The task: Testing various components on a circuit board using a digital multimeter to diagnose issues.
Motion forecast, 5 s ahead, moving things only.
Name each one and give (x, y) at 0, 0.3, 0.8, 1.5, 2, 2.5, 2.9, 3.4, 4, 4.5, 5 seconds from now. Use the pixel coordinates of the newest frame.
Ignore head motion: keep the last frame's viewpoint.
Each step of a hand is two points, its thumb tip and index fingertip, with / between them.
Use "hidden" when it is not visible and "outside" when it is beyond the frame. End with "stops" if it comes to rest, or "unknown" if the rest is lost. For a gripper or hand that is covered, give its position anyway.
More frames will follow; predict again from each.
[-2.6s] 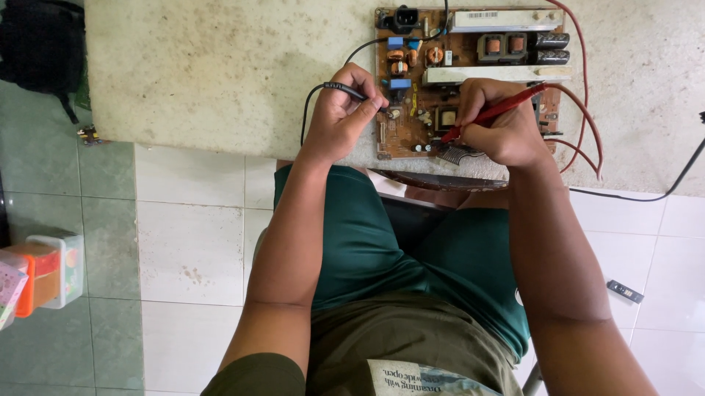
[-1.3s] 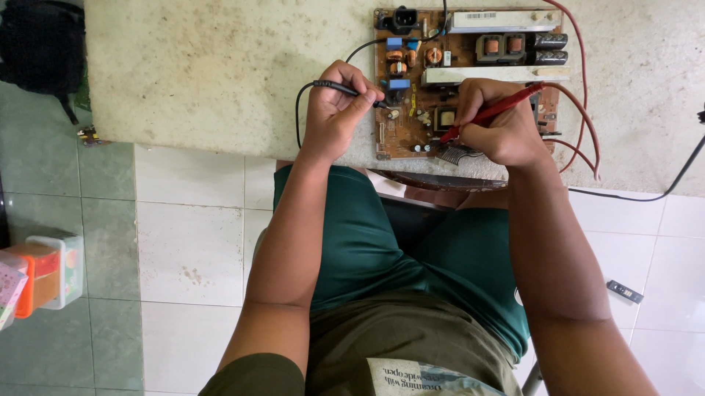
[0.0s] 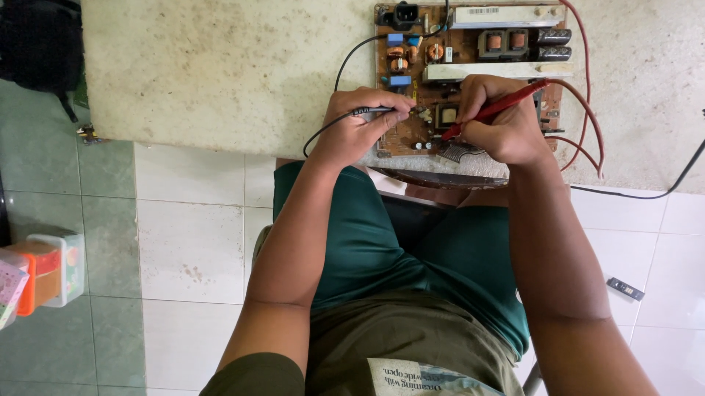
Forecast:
black multimeter probe: (381, 109) (381, 109) (381, 108) (382, 106) (382, 108) (381, 109) (381, 109) (382, 109) (398, 164) (401, 176) (400, 181)
red multimeter probe: (493, 108) (493, 107) (493, 106) (502, 112) (499, 195) (493, 197) stops
left hand: (408, 113)/(409, 110) (409, 114)/(410, 111) (408, 111)/(410, 108) (410, 111)/(412, 108) (415, 112)/(414, 109) (413, 111)/(414, 109) (412, 112)/(413, 109) (412, 112)/(414, 111) (429, 151)/(431, 153) (430, 162)/(431, 167) (431, 161)/(433, 168)
right hand: (462, 128)/(469, 125) (464, 128)/(468, 125) (463, 126)/(469, 123) (473, 125)/(481, 125) (481, 181)/(482, 178) (478, 178)/(477, 177) (478, 179)/(476, 175) stops

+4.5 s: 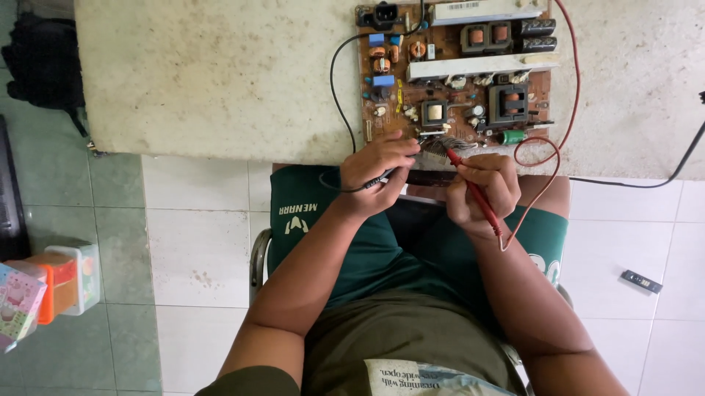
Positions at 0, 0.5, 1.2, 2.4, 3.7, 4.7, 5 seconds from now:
red multimeter probe: (476, 191) (476, 192) (475, 191) (474, 192) (446, 197) (436, 191) (438, 189)
right hand: (463, 173)/(459, 170) (461, 174)/(459, 170) (462, 174)/(459, 169) (460, 174)/(457, 170) (439, 180)/(431, 179) (432, 174)/(424, 174) (430, 170)/(426, 172)

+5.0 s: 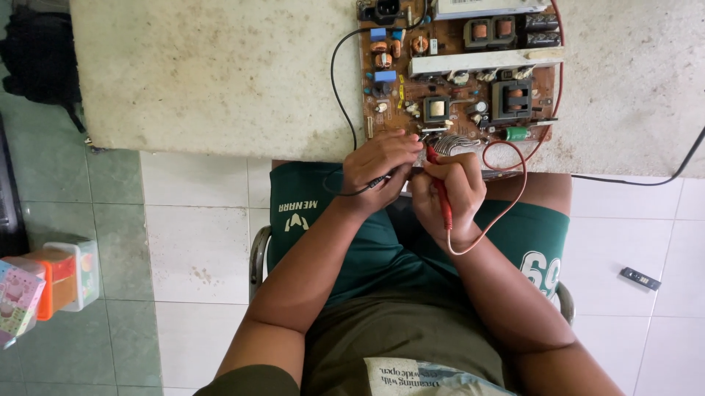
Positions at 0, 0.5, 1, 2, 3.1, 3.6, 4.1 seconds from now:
red multimeter probe: (441, 187) (443, 189) (447, 188) (450, 189) (485, 217) (521, 221) (467, 178)
right hand: (433, 167)/(428, 169) (436, 171)/(428, 170) (441, 170)/(432, 170) (444, 172)/(434, 171) (472, 195)/(464, 199) (503, 181)/(488, 191) (439, 149)/(444, 139)

